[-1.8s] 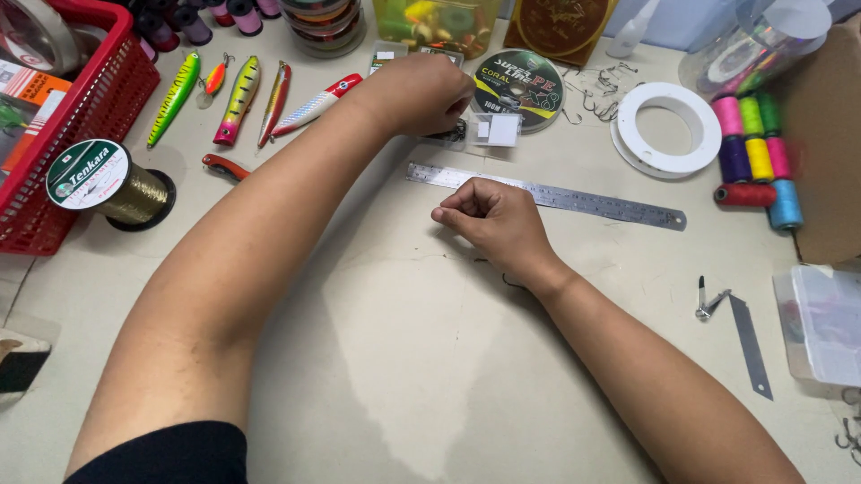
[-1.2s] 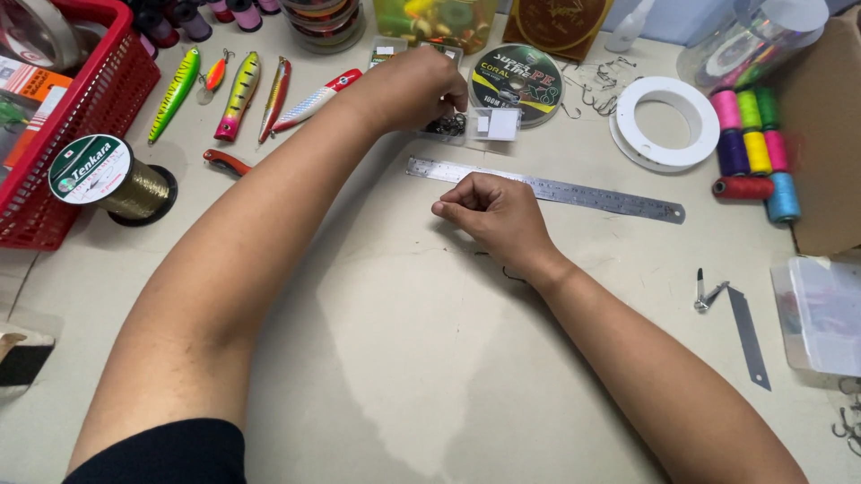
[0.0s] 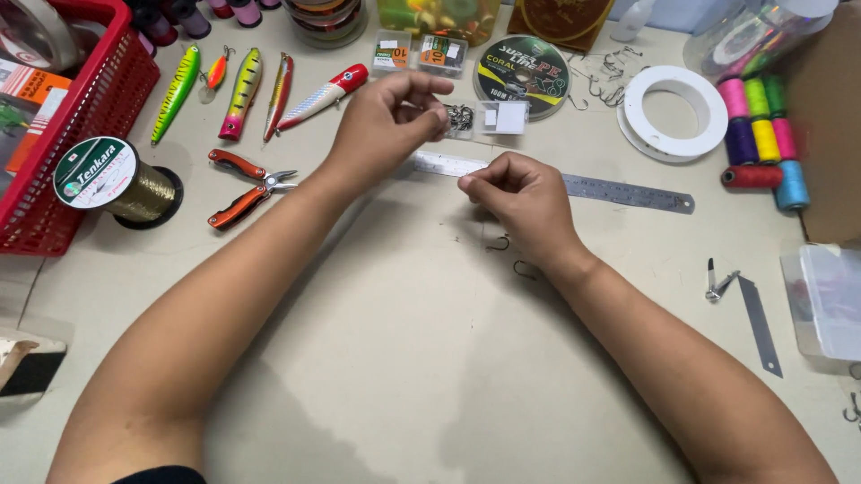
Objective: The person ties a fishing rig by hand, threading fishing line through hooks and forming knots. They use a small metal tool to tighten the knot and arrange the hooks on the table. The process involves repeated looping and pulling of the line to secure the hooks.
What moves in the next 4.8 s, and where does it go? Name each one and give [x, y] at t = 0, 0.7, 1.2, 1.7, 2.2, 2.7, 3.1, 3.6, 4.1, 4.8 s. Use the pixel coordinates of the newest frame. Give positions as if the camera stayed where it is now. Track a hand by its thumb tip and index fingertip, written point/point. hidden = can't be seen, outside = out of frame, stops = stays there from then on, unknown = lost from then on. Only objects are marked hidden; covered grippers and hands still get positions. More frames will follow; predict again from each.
small dark fishing hook: [457, 116] [462, 164] [462, 165] [461, 164] [463, 166] [465, 168] [466, 173] [466, 182] [466, 194] [468, 187]
thin clear fishing line: hidden [475, 225] [470, 223] [468, 222] [469, 223] [469, 224] hidden hidden hidden [467, 201]
left hand: [442, 115]/[451, 92] [451, 172]/[450, 138] [453, 169]/[451, 138] [453, 168]/[451, 138] [454, 171]/[453, 140] [456, 172]/[455, 142] [458, 176]/[459, 147] [458, 185]/[463, 150] stops
right hand: [463, 180]/[477, 191] [475, 197]/[483, 197] [471, 195]/[483, 203] [470, 195]/[479, 202] [470, 195]/[480, 199] [468, 190]/[475, 196] [468, 191]/[477, 175] [470, 192]/[473, 177] [476, 181]/[476, 173] [492, 172]/[487, 164]

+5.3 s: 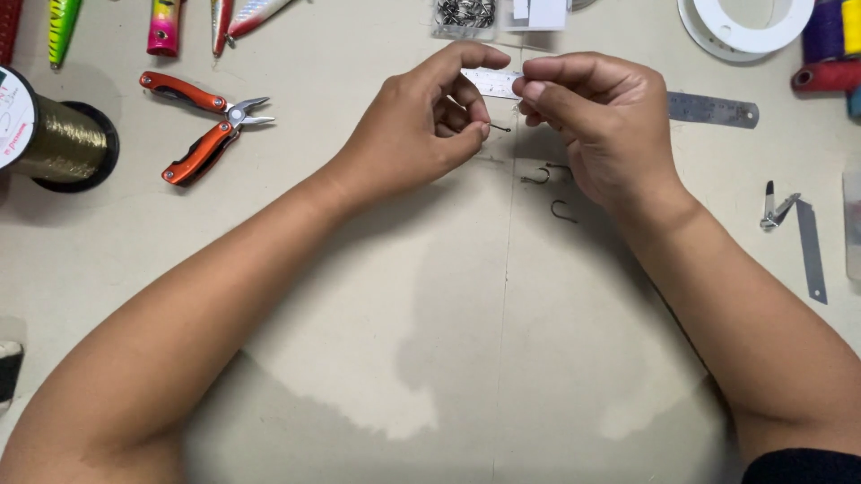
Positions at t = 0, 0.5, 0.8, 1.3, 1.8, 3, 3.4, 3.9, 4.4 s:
small dark fishing hook: [495, 126] [495, 109] [499, 108] [498, 106] [490, 104] [494, 120] [490, 114] [488, 110] [490, 105]
thin clear fishing line: [503, 141] [511, 118] [515, 113] [507, 119] [499, 126] hidden hidden hidden [484, 123]
left hand: [478, 127]/[503, 66] [483, 115]/[492, 51] [477, 112]/[505, 54] [480, 113]/[502, 59] [480, 112]/[496, 69] [482, 131]/[498, 67] [481, 121]/[484, 54] [478, 117]/[480, 52] [476, 112]/[479, 45]
right hand: [527, 89]/[530, 71] [533, 92]/[535, 76] [538, 110]/[534, 109] [533, 100]/[526, 99] [534, 98]/[529, 90] [525, 97]/[527, 82] [514, 112]/[512, 96] [508, 117]/[503, 100] [508, 115]/[526, 64]

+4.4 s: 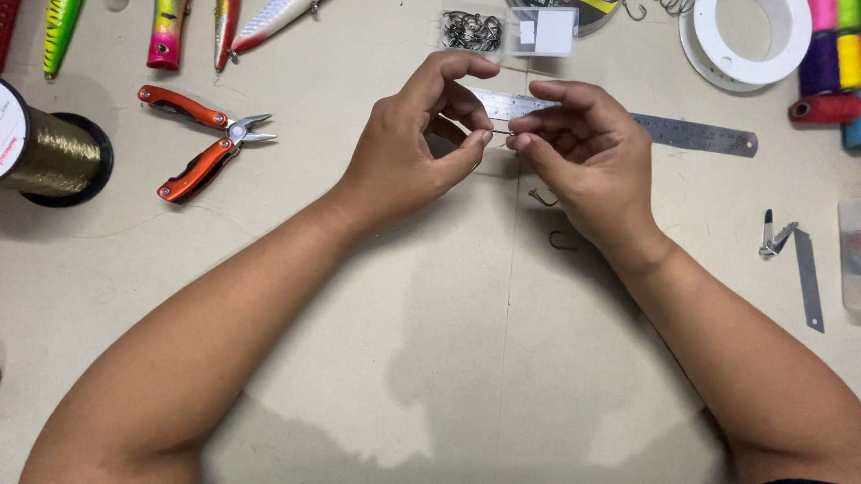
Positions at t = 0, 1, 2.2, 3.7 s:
thin clear fishing line: [492, 148] [482, 179] hidden [512, 140]
left hand: [485, 137]/[491, 74] [502, 139]/[514, 115] [494, 160]/[514, 145] [481, 139]/[482, 140]
right hand: [516, 140]/[534, 91] [501, 146]/[529, 107] [505, 151]/[535, 109] [529, 123]/[536, 97]

